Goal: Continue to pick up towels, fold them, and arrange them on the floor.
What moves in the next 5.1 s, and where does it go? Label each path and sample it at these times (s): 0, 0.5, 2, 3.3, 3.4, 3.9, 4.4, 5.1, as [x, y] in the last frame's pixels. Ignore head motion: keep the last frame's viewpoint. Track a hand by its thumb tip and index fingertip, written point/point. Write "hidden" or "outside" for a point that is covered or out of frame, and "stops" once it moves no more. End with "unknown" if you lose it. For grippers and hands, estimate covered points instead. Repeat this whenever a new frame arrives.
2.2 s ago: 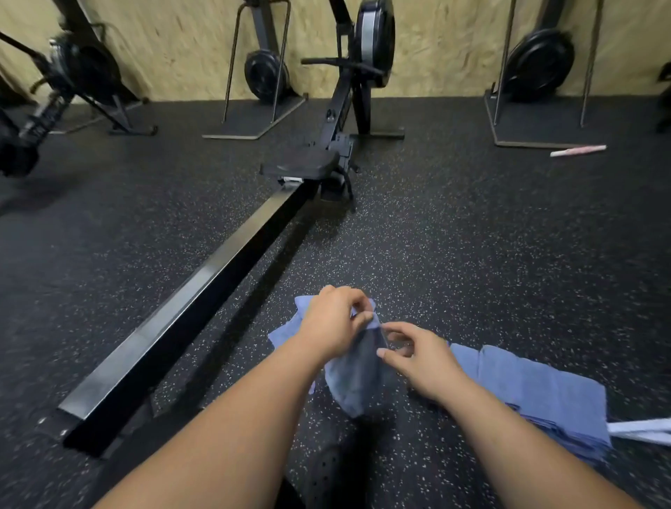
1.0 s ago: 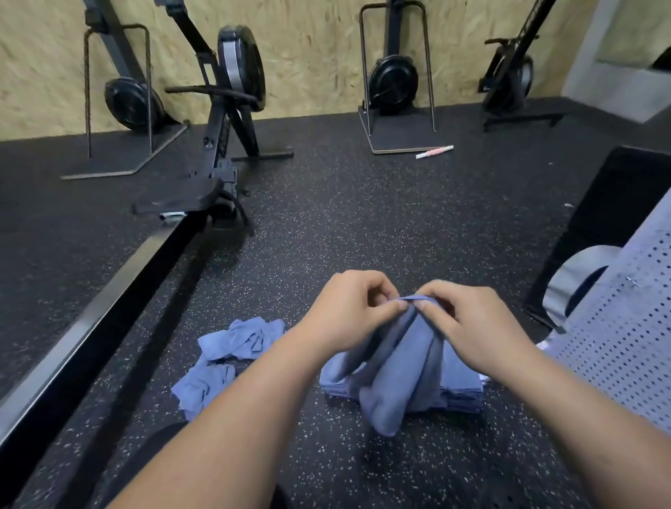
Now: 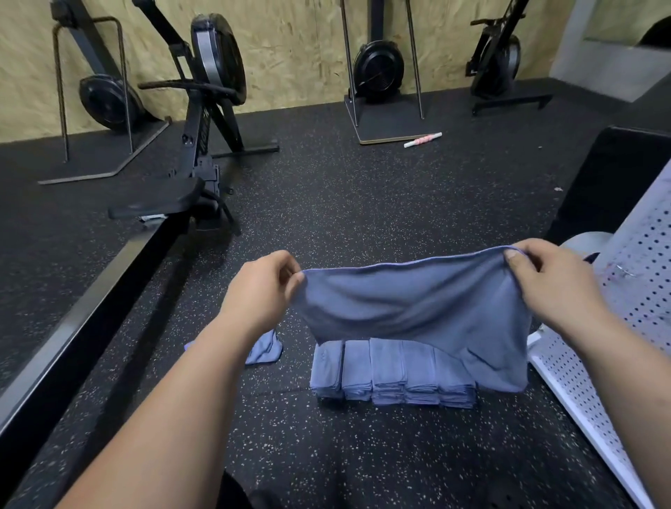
blue microfiber towel: [419, 306] [399, 365] [376, 290] [382, 352] [395, 352] [393, 345] [381, 329] [370, 295]
left hand: [299, 276]/[296, 281] [396, 296]/[395, 295] [276, 241]/[283, 239] [381, 276]/[385, 266] [388, 284]/[388, 269] [383, 287]/[387, 284] [338, 251]/[337, 255] [272, 249]/[273, 250]
right hand: [510, 251]/[504, 260] [401, 288]/[393, 291] [479, 267]/[481, 273] [392, 288]/[401, 278] [395, 289]/[396, 269] [399, 288]/[401, 293] [417, 286]/[421, 286] [473, 276]/[479, 272]

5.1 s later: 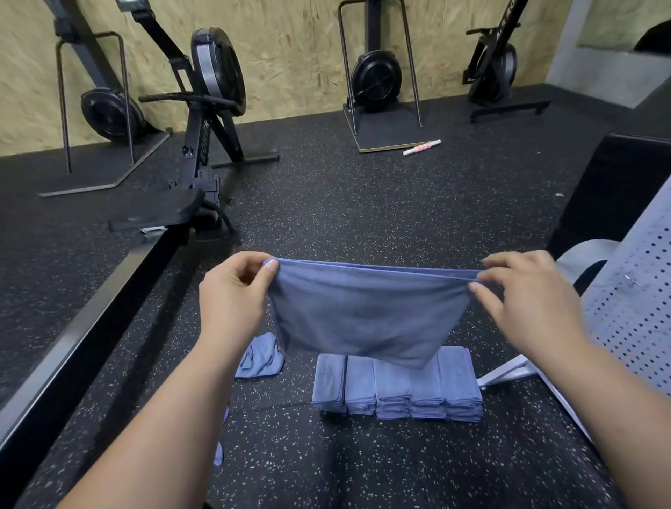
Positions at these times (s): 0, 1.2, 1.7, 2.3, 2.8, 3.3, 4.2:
blue microfiber towel: [372, 310] [400, 308] [395, 326] [387, 352] [396, 362] [395, 345] [395, 314]
left hand: [272, 264]/[273, 266] [277, 264]/[280, 265] [306, 277]/[308, 279] [375, 297]/[375, 296] [373, 303]/[391, 304] [356, 314]/[361, 290] [340, 291]/[336, 287]
right hand: [477, 288]/[484, 285] [509, 233]/[503, 241] [464, 256]/[459, 263] [394, 293]/[392, 292] [386, 313]/[387, 297] [409, 289]/[403, 284] [444, 276]/[437, 272]

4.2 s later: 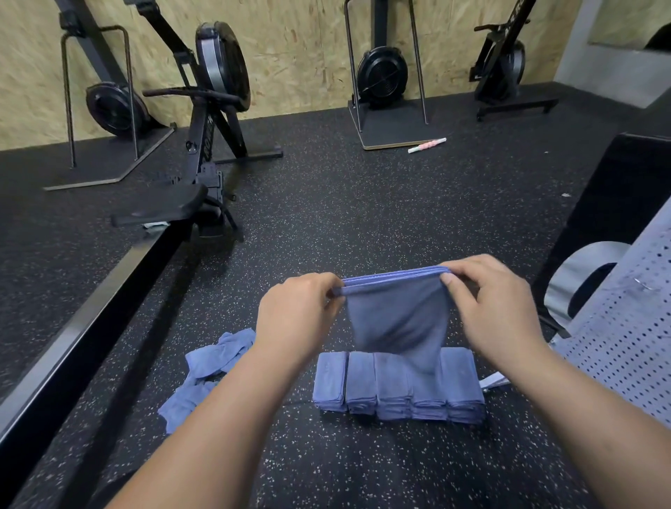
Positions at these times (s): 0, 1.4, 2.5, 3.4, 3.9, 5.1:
blue microfiber towel: [398, 315] [369, 321] [390, 303] [393, 291] [393, 288] [385, 294]
left hand: [343, 290]/[338, 286] [307, 249]/[311, 244] [285, 278]/[280, 250] [303, 266]/[301, 270] [300, 266]/[295, 262] [380, 289]/[367, 289]
right hand: [449, 277]/[442, 273] [428, 365]/[457, 352] [466, 268]/[468, 255] [476, 260]/[472, 258] [474, 269]/[480, 247] [406, 321]/[378, 302]

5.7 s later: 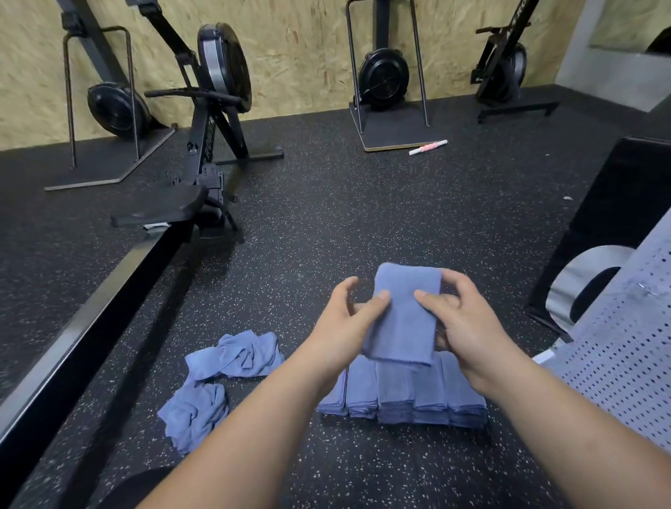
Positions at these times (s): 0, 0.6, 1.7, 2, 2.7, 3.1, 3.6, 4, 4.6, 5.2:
blue microfiber towel: [404, 313] [374, 328] [349, 383] [353, 368] [362, 365] [357, 381] stops
blue microfiber towel: [194, 415] [194, 415] [194, 415] [194, 415] [194, 415] [194, 415] [189, 406] [193, 407] [255, 375] [265, 353]
left hand: [385, 293]/[363, 277] [361, 314]/[342, 278] [341, 394]/[341, 363] [342, 382]/[346, 350] [359, 373]/[356, 352] [262, 408]/[253, 389] [212, 439]/[207, 423] [235, 391]/[244, 385] [243, 321]/[260, 307] [271, 248]/[277, 203]
right hand: [417, 293]/[424, 275] [386, 311]/[388, 278] [354, 398]/[355, 365] [361, 378]/[362, 352] [365, 383]/[366, 366] [352, 377]/[363, 365] [321, 413]/[327, 392] [306, 412]/[313, 389] [297, 375]/[284, 318] [319, 277]/[311, 263]

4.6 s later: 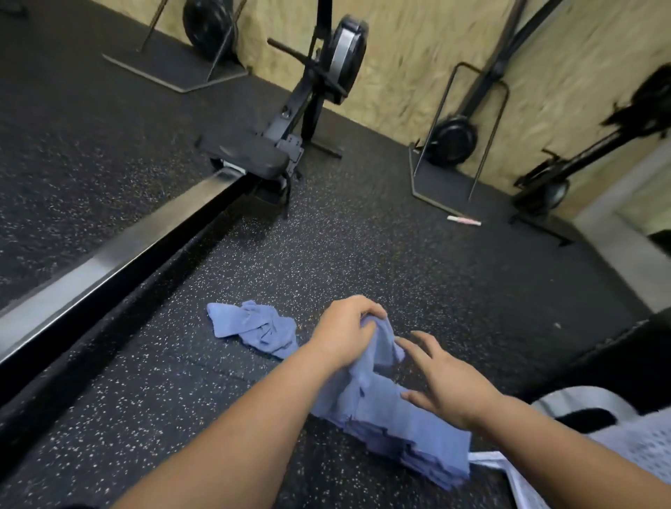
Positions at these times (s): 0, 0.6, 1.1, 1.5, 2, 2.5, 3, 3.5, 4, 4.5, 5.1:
blue microfiber towel: [354, 373] [449, 380] [518, 483] [479, 434] [480, 407] [489, 427] [493, 428] [485, 422] [490, 429] [495, 405] [475, 396]
left hand: [364, 322]/[383, 317] [516, 310]/[534, 278] [576, 390]/[565, 363] [489, 349]/[492, 350] [497, 344]/[489, 352] [507, 362]/[508, 373] [505, 364]/[513, 367] [509, 374]/[499, 351] [481, 349]/[477, 349] [481, 346]/[483, 328] [458, 308]/[456, 313]
right hand: [400, 393]/[398, 336] [534, 348]/[538, 336] [559, 374]/[552, 396] [508, 402]/[504, 387] [517, 366]/[528, 368] [525, 368]/[521, 365] [528, 371]/[524, 380] [516, 379]/[519, 381] [511, 392]/[513, 395] [532, 381]/[537, 385] [518, 369]/[524, 376]

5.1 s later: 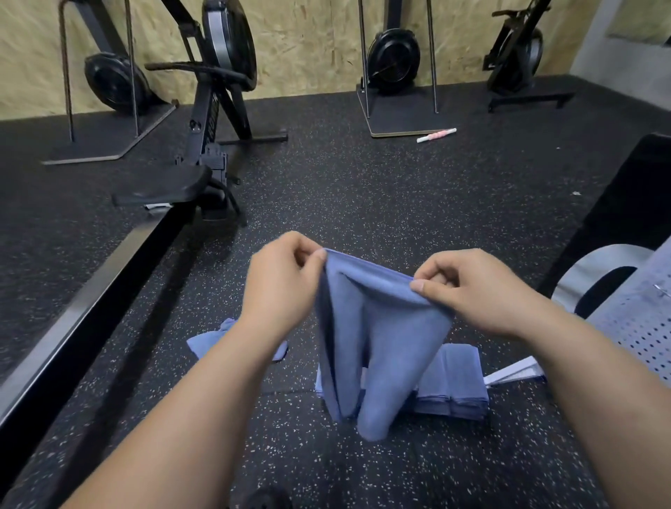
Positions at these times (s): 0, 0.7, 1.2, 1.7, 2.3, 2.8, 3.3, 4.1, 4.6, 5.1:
blue microfiber towel: [380, 336] [389, 354] [384, 290] [402, 364] [395, 332] [388, 356] [375, 297] [379, 301] [381, 291] [410, 283]
left hand: [319, 252]/[319, 259] [347, 268]/[346, 274] [320, 257]/[321, 257] [366, 271]/[369, 249] [379, 284]/[383, 262] [375, 282]/[375, 279] [297, 246]/[298, 248] [288, 248]/[289, 244] [274, 250]/[277, 253] [293, 228]/[301, 230]
right hand: [412, 286]/[421, 292] [408, 287]/[414, 288] [447, 259]/[435, 254] [404, 287]/[404, 286] [401, 285]/[398, 280] [402, 299]/[402, 291] [451, 283]/[457, 282] [479, 253]/[476, 250] [470, 252]/[476, 253] [525, 206]/[507, 221]

